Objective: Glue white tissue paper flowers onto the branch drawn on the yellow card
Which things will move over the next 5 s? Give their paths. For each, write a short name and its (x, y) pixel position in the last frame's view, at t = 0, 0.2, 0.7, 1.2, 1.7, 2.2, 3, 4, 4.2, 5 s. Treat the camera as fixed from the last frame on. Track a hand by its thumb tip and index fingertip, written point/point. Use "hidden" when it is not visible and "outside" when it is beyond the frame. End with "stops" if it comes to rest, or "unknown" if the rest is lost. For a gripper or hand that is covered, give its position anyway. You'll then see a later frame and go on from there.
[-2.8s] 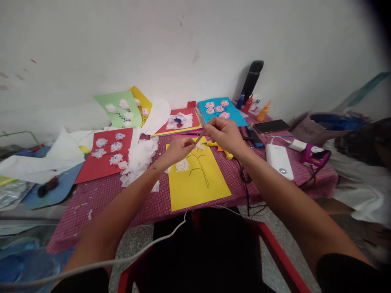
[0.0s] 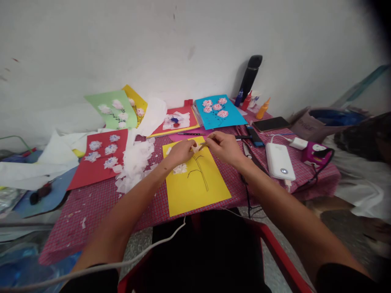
thin wooden stick: (205, 144) (207, 146) (220, 150) (219, 163) (209, 142) (208, 144) (208, 144) (226, 175) (225, 168) (224, 157)
left hand: (192, 152)/(196, 147) (194, 150)/(196, 146) (195, 153)/(192, 145) (139, 179)/(140, 178) (146, 171)/(148, 171) (145, 173)/(148, 172) (143, 173)/(147, 170) (171, 158)/(179, 154) (185, 152)/(189, 149) (196, 149)/(195, 148)
right hand: (209, 140)/(207, 144) (210, 144)/(209, 146) (220, 152)/(218, 152) (224, 168)/(224, 166) (205, 144)/(204, 145) (204, 145)/(205, 145) (205, 145)/(206, 145) (231, 187)/(218, 173) (226, 180)/(219, 172) (221, 158)/(217, 155)

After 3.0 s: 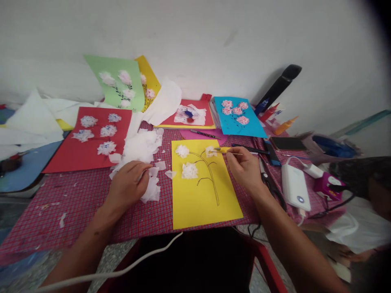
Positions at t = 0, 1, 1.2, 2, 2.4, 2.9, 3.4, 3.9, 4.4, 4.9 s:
thin wooden stick: (227, 152) (241, 191) (242, 184) (249, 173) (237, 160) (233, 160) (232, 158) (233, 158) (239, 186) (237, 183)
yellow hot glue gun: (227, 150) (227, 150) (227, 150) (227, 150) (227, 150) (227, 150) (227, 150) (227, 150) (227, 150) (235, 153)
left hand: (148, 171)/(152, 168) (186, 160)/(195, 157) (200, 156)/(204, 153) (211, 153)/(210, 152) (211, 154)/(211, 152) (213, 155)/(214, 150) (214, 155)/(213, 153) (215, 155)/(214, 154) (208, 158)/(211, 150) (209, 174)/(211, 162)
right hand: (228, 154)/(227, 154) (248, 208)/(235, 189) (244, 199)/(237, 188) (247, 175)/(242, 170) (238, 163)/(233, 160) (237, 163)/(233, 160) (235, 161)/(230, 157) (236, 162)/(231, 158) (247, 188)/(236, 182) (240, 163)/(241, 163)

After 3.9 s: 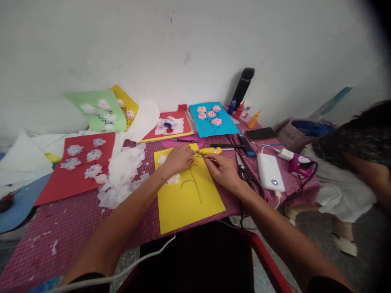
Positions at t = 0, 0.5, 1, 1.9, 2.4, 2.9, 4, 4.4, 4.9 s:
thin wooden stick: (206, 158) (218, 182) (215, 179) stops
yellow hot glue gun: (213, 151) (213, 151) (215, 153) (209, 148) (207, 150) (207, 149) (206, 150) (205, 151) (207, 146)
left hand: (193, 158)/(193, 157) (185, 162)/(188, 155) (188, 176)/(190, 165) (192, 175)/(193, 165) (192, 176)/(192, 167) (192, 176)/(193, 167) (193, 177)/(190, 174) stops
right hand: (208, 161)/(204, 158) (224, 183)/(214, 179) (218, 161)/(219, 160) (203, 157)/(206, 159) stops

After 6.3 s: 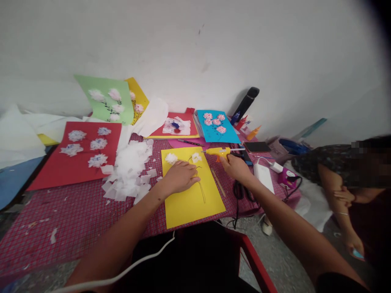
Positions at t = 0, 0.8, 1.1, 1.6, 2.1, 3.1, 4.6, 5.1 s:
thin wooden stick: (219, 182) (219, 182) (219, 182) (219, 182) (219, 182) (222, 190) (204, 190) (212, 149)
yellow hot glue gun: (221, 153) (216, 151) (219, 156) (226, 162) (227, 163) (231, 166) stops
small white tissue piece: hidden hidden hidden hidden hidden (153, 176) (187, 192) (202, 155)
left hand: (200, 179)/(196, 176) (201, 179)/(196, 177) (200, 179)/(195, 177) (200, 180)/(196, 177) (201, 179)/(194, 177) (155, 180)/(157, 178) (186, 196)/(187, 189) (199, 157)/(198, 158)
right hand: (221, 158)/(225, 163) (218, 159)/(225, 157) (221, 164)/(227, 162) (226, 166)/(231, 173) unknown

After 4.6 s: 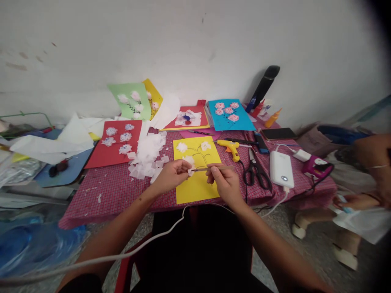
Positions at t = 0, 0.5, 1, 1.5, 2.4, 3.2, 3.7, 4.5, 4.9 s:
thin wooden stick: (205, 168) (215, 133) (208, 132) (207, 134) (207, 135) (207, 134) (207, 134) (212, 132) (187, 147)
small white tissue piece: (191, 171) (206, 140) (206, 142) (206, 144) stops
left hand: (190, 175)/(191, 170) (205, 142)/(204, 144) (204, 142)/(205, 142) (203, 143)/(205, 144) (202, 144)/(205, 142) (203, 143)/(205, 143) (200, 143)/(205, 144) (197, 139)/(201, 139) (161, 147)/(163, 148)
right hand: (213, 168)/(208, 169) (216, 128)/(216, 131) (208, 128)/(210, 134) (206, 130)/(209, 136) (206, 133)/(206, 138) (207, 130)/(208, 136) (207, 134)/(208, 139) (212, 129)/(212, 133) (188, 147)/(185, 149)

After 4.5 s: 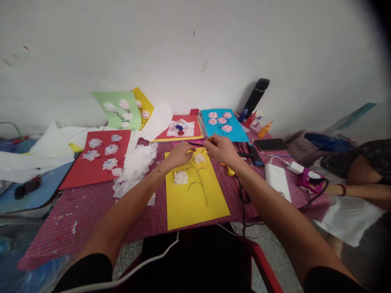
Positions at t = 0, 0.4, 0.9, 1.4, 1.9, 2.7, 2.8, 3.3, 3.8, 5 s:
thin wooden stick: (205, 146) (179, 163) (161, 168) (177, 160) (194, 152) (206, 145) (206, 145) (204, 147) (202, 148) (206, 145)
small white tissue piece: hidden hidden (149, 169) (166, 165) (182, 155) (199, 153) stops
left hand: (190, 153)/(194, 151) (150, 162)/(153, 163) (144, 171)/(149, 170) (168, 170)/(164, 173) (185, 157)/(184, 160) (197, 154)/(196, 157) (198, 154)/(196, 158) (197, 155)/(198, 156) (195, 158)/(197, 156) (193, 156)/(197, 153)
right hand: (206, 143)/(206, 147) (180, 164)/(177, 165) (162, 170)/(158, 173) (180, 160)/(177, 161) (196, 152)/(193, 153) (205, 144)/(206, 150) (205, 144)/(205, 151) (203, 145)/(204, 152) (202, 148)/(202, 153) (204, 145)/(205, 151)

